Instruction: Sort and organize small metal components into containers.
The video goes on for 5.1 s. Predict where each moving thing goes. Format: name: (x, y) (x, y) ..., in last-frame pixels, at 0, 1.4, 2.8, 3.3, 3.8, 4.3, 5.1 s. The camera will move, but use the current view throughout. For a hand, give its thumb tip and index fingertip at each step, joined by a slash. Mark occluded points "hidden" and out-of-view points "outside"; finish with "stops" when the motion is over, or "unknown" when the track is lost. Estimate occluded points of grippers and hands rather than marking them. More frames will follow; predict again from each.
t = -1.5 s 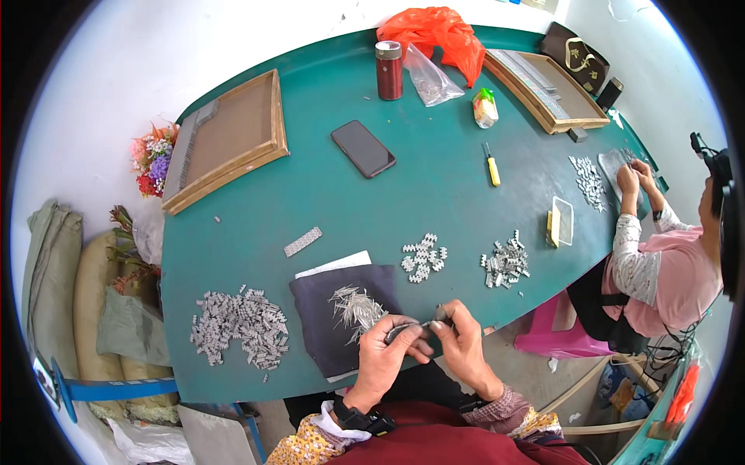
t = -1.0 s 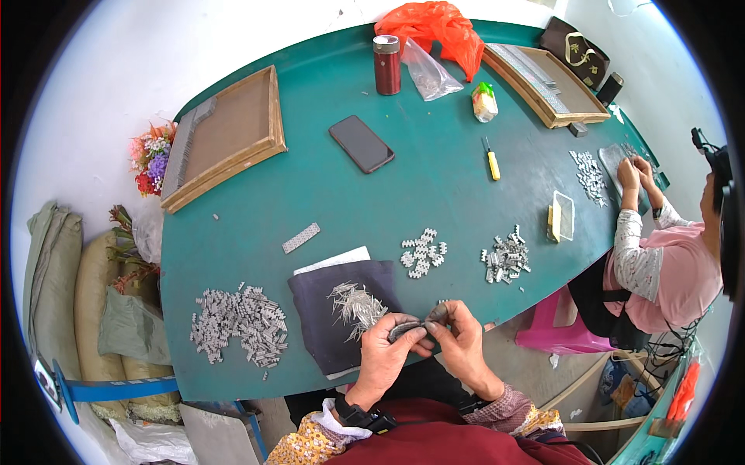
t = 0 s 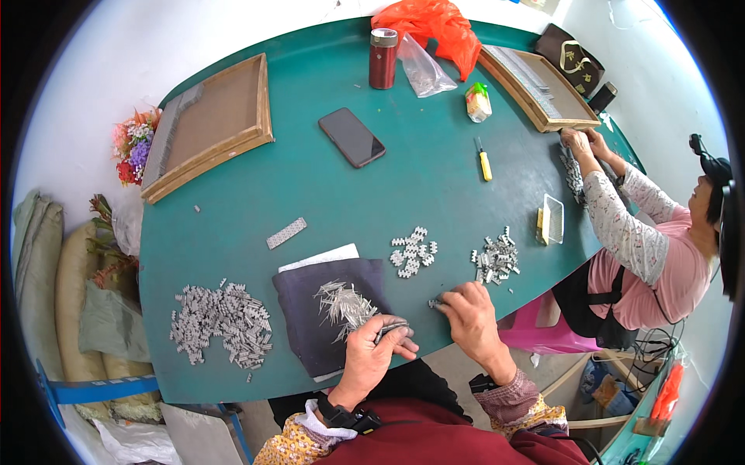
metal watch band section: (391, 327) (363, 352) (311, 358) stops
zigzag metal band link: (433, 303) (388, 345) hidden hidden hidden hidden hidden
left hand: (402, 330)/(406, 324) (375, 354)/(379, 345) (321, 359)/(324, 356) stops
right hand: (447, 304)/(447, 297) (391, 346)/(394, 348) (343, 320)/(341, 316) (342, 303)/(337, 296) (340, 306)/(335, 301) (341, 340)/(333, 337) (330, 347)/(325, 340)

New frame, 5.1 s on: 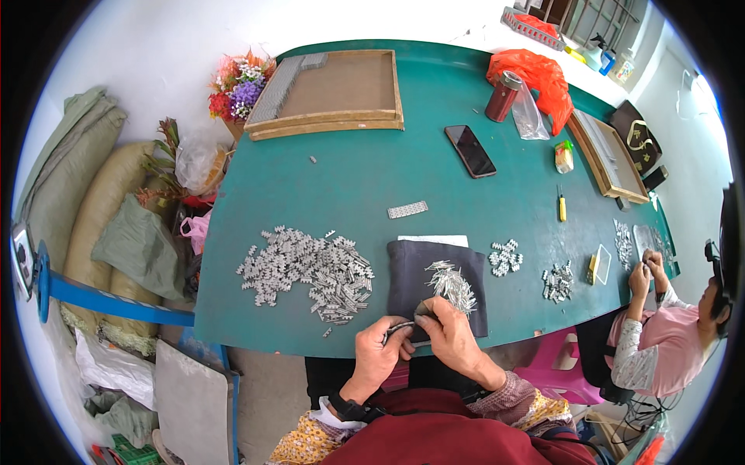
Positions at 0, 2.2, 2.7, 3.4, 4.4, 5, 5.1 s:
metal watch band section: (398, 328) hidden (400, 328) (400, 327) (404, 323) (412, 314) (413, 312)
right hand: (421, 318)/(420, 311) (440, 311)/(438, 303) (433, 276)/(429, 273) (440, 281)/(443, 274) (424, 313)/(426, 312) (437, 295)/(437, 288) (445, 290)/(443, 280)

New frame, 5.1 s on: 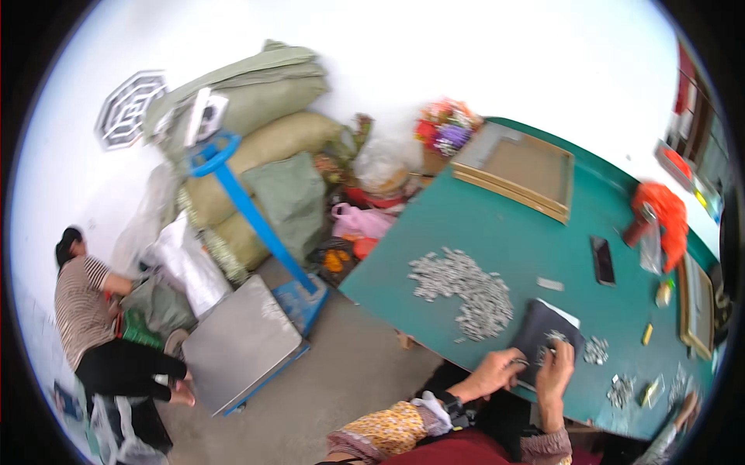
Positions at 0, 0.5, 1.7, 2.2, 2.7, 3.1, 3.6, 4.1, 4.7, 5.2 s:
left hand: (523, 365)/(524, 364) (528, 362)/(527, 363) (522, 362)/(516, 363) (512, 376)/(508, 375) (498, 374)/(496, 370) (498, 375)/(497, 371) (509, 372)/(512, 371) (511, 370)/(513, 370) (520, 368)/(522, 368) (522, 368)/(524, 368)
right hand: (547, 353)/(551, 344) (540, 344)/(545, 331) (510, 351)/(511, 342) (501, 367)/(507, 349) (488, 371)/(491, 350) (490, 373)/(493, 351) (545, 362)/(549, 349) (539, 358)/(542, 345) stops

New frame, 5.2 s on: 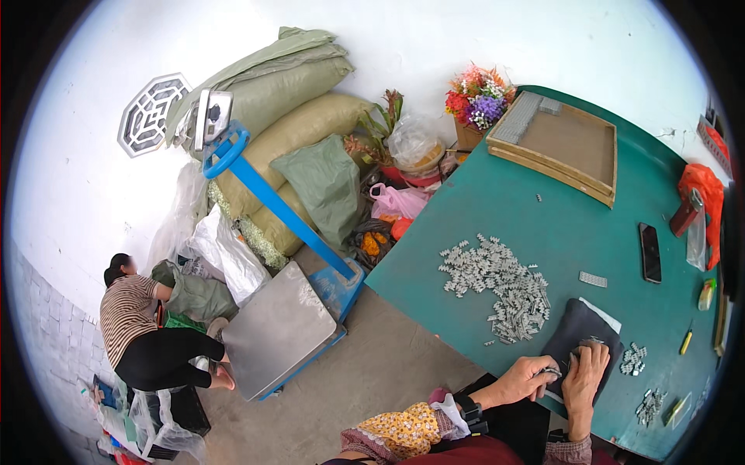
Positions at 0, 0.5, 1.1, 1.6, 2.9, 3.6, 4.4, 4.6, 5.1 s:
metal watch band section: (548, 371) (540, 372) (541, 373) (540, 376) (542, 375) (543, 375) (527, 369) (530, 367) (535, 374)
left hand: (556, 375)/(558, 375) (544, 377)/(548, 377) (547, 377)/(549, 377) (546, 380)/(549, 380) (545, 380)/(550, 379) (549, 379)/(550, 381) (532, 370)/(537, 369) (533, 371)/(537, 371) (541, 377)/(545, 378)
right hand: (576, 359)/(580, 353) (583, 355)/(586, 348) (585, 350)/(586, 344) (564, 366)/(568, 361) (563, 380)/(560, 365) (554, 382)/(556, 361) (528, 401)/(538, 379) (532, 400)/(540, 374) (543, 396)/(551, 375)

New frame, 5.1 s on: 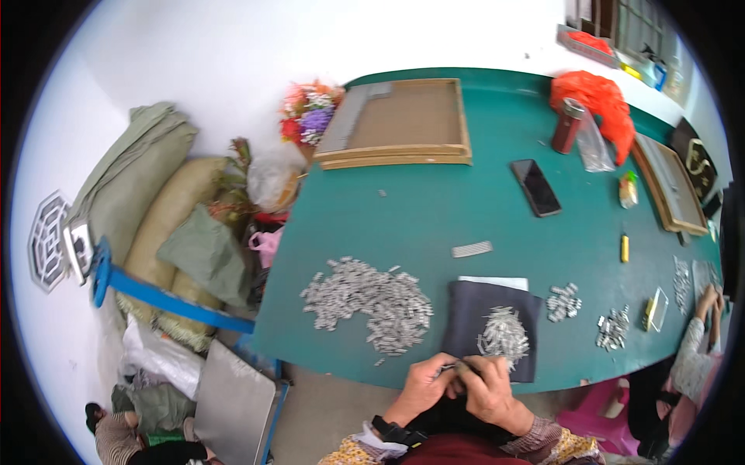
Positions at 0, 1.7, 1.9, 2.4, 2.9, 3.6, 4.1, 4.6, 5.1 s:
metal watch band section: (446, 369) (450, 384) (448, 388) (445, 389) (448, 388) stops
left hand: (456, 367)/(461, 366) (456, 386)/(465, 379) (456, 391)/(463, 386) (455, 392)/(459, 387) stops
right hand: (468, 383)/(461, 365) (473, 386)/(473, 376) (470, 390)/(471, 385) (468, 391)/(468, 386) (468, 389)/(465, 384) (482, 337)/(482, 333) (471, 370)/(469, 363) (466, 380)/(464, 377) (466, 379)/(465, 376)

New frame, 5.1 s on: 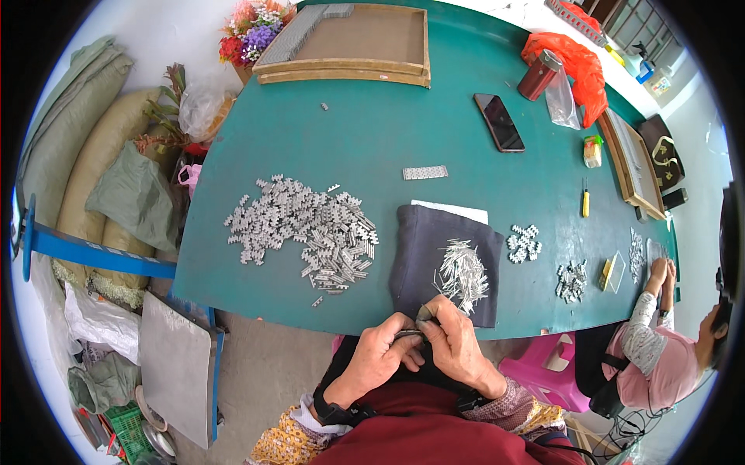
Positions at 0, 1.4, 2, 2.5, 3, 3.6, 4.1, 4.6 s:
metal watch band section: (409, 332) (404, 329) (401, 330) (406, 332) (441, 329) stops
small metal end link: hidden hidden hidden hidden hidden (543, 269) (534, 282) (515, 282)
right hand: (425, 323)/(424, 319) (430, 333)/(426, 315) (436, 332)/(430, 312) (435, 333)/(429, 314) (547, 305)/(551, 301) (548, 277)/(553, 273) (542, 293)/(546, 287) (518, 288)/(525, 282)

